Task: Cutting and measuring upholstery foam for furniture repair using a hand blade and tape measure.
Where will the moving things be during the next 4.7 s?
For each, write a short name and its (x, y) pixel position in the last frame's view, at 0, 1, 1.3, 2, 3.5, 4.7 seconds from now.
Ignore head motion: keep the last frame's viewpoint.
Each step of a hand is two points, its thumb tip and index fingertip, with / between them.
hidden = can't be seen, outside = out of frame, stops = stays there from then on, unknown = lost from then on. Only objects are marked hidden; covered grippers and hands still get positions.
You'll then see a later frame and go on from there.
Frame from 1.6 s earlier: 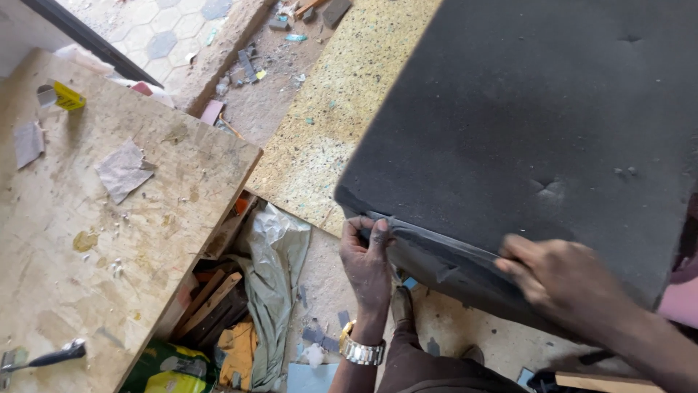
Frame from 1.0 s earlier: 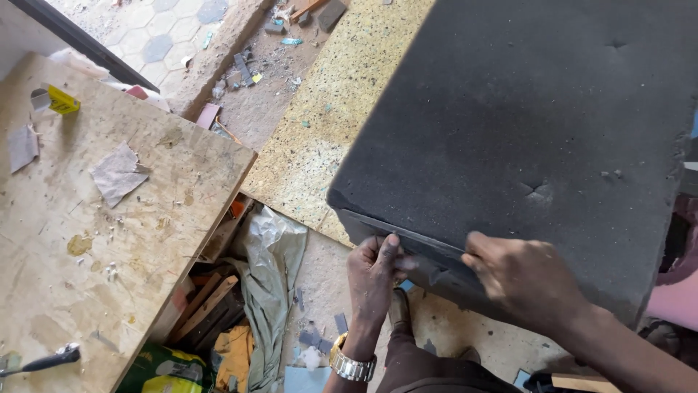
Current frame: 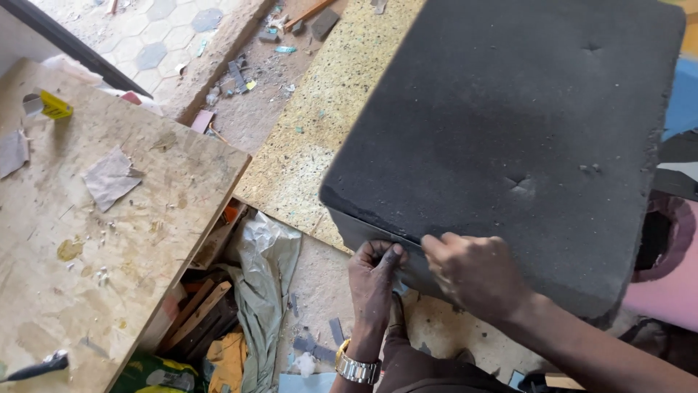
long thin hand blade: (387, 231) (496, 276) (574, 315) (504, 285) (529, 311) (513, 307)
thin black foam offcut: (387, 250) (459, 294) (433, 312) (498, 307) (505, 314) (473, 303)
left hand: (400, 245)/(397, 253) (469, 299)/(468, 302) (436, 303)/(437, 306) (502, 302)/(496, 302) (498, 303)/(495, 298) (475, 305)/(477, 308)
right hand: (427, 260)/(441, 265) (555, 299)/(570, 297) (627, 344)/(609, 315) (562, 316)/(570, 320) (596, 367)/(604, 356) (571, 351)/(575, 347)

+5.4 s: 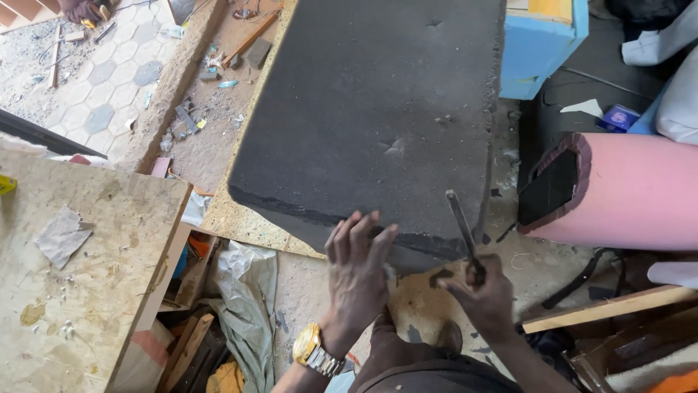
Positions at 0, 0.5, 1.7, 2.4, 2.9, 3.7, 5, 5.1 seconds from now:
long thin hand blade: (464, 231) (450, 230) (407, 263) (408, 266) (355, 247) (417, 272) (367, 238) (368, 241)
thin black foam offcut: (376, 229) (372, 207) stops
left hand: (376, 262)/(393, 224) (413, 231)/(428, 204) (391, 224)/(399, 196) (309, 217)/(303, 181) (260, 211)/(242, 159) (249, 255)/(257, 260) (311, 230)/(349, 206) (316, 233)/(355, 213)
right hand: (443, 281)/(470, 271) (437, 245)/(451, 230) (447, 256)/(454, 223) (451, 260)/(443, 226) (370, 274)/(394, 214) (373, 322)/(394, 297) (340, 246)/(324, 238) (324, 247)/(308, 237)

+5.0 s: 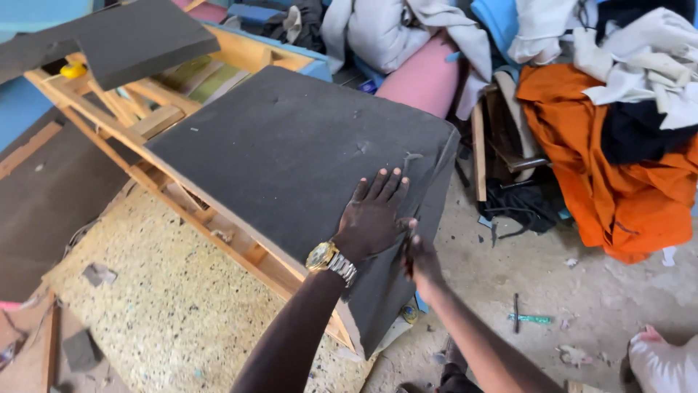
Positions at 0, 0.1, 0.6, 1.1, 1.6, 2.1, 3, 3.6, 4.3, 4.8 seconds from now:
long thin hand blade: (423, 207) (427, 204) (431, 191) (445, 158) (445, 157) (418, 205) (393, 260) (407, 204) (440, 133) (460, 90)
left hand: (416, 223)/(407, 182) (420, 218)/(414, 180) (423, 206)/(427, 169) (423, 201)/(428, 164) (428, 192)/(428, 166) (424, 192)/(426, 164) (376, 268)/(371, 218) (225, 261)/(207, 235) (327, 221)/(300, 192) (240, 179)/(205, 197)
right hand: (420, 239)/(405, 253) (415, 255)/(400, 267) (418, 242)/(404, 261) (430, 210)/(410, 213) (430, 213)/(415, 229) (405, 262)/(391, 275) (384, 309)/(376, 330) (435, 273)/(426, 281) (518, 173)/(511, 171) (491, 121)/(484, 119)

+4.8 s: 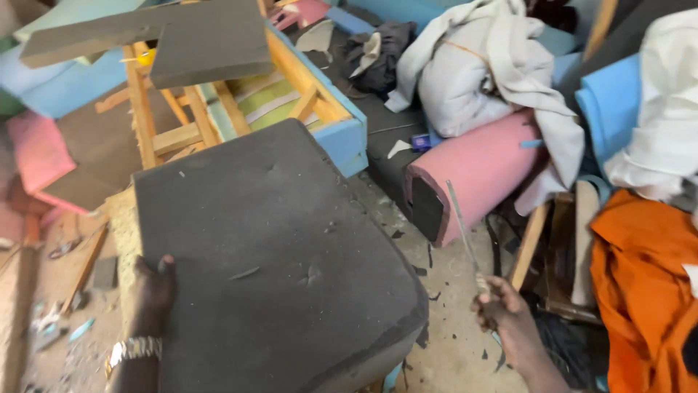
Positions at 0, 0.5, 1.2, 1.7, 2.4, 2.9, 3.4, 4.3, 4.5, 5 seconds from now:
long thin hand blade: (465, 235) (397, 201) (346, 134) (342, 155) (302, 125) (285, 109) (331, 113) (334, 118) (342, 115) (262, 166)
left hand: (169, 260)/(137, 261) (239, 339)/(202, 307) (313, 153)/(295, 120) (308, 121)/(292, 117) (293, 120)/(289, 125) (292, 115)/(291, 122) (297, 116)/(288, 129) (228, 246)/(187, 251) (161, 296)/(142, 328) (134, 313)/(163, 353)
right hand: (479, 296)/(482, 281) (413, 256)/(415, 258) (363, 161)/(368, 176) (376, 175)/(374, 181) (315, 149)/(297, 139) (310, 137)/(292, 134) (350, 135)/(336, 135) (368, 133)/(359, 138) (363, 131)/(354, 137) (317, 178)/(305, 177)

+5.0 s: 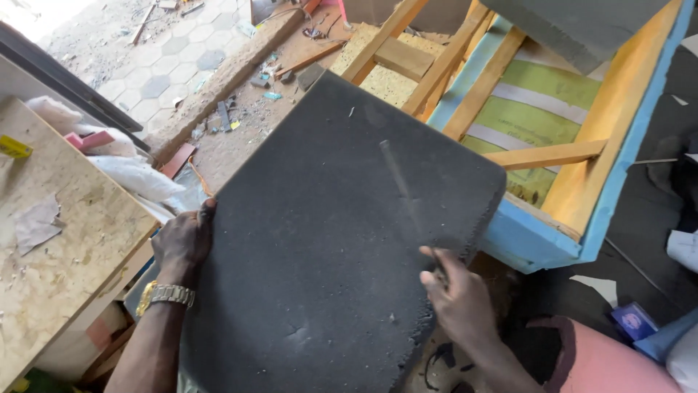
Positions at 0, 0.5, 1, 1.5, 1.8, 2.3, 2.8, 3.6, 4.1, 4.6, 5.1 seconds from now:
long thin hand blade: (406, 196) (405, 184) (456, 206) (423, 217) (425, 233) (471, 267) (457, 221) (234, 114) (290, 164) (397, 264) (471, 347)
wooden sofa frame with black foam-padded end: (333, 240) (331, 256) (317, 274) (327, 279) (338, 292) (325, 278) (326, 257) (248, 170) (280, 189) (335, 233) (317, 227)
left hand: (210, 196)/(209, 228) (217, 201)/(219, 218) (119, 324)/(137, 299) outside outside outside (215, 374)/(181, 362) (136, 254)/(134, 263) (161, 290)/(154, 289) (238, 390)/(206, 377) outside/(383, 358)
right hand: (426, 273)/(424, 252) (418, 265)/(420, 252) (439, 278)/(446, 275) (431, 292)/(434, 288) (433, 310)/(435, 297) (453, 344)/(472, 297) (404, 300)/(451, 259) (261, 185)/(296, 151) (310, 224)/(340, 180) (424, 324)/(445, 266) outside/(506, 377)

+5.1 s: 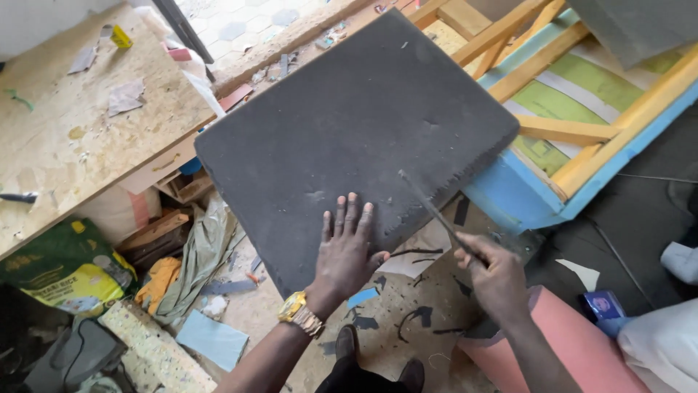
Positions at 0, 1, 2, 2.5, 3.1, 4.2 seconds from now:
long thin hand blade: (434, 213) (395, 219) (392, 212) (429, 230) (446, 62) (343, 85)
left hand: (386, 252)/(366, 203) (373, 183)/(347, 144) (368, 177)/(348, 142) (360, 170)/(353, 146) (437, 71)/(447, 67) (358, 104)/(351, 93)
right hand: (462, 258)/(455, 240) (413, 252)/(418, 257) (407, 247)/(411, 255) (472, 239)/(473, 241) (457, 97)/(462, 94) outside

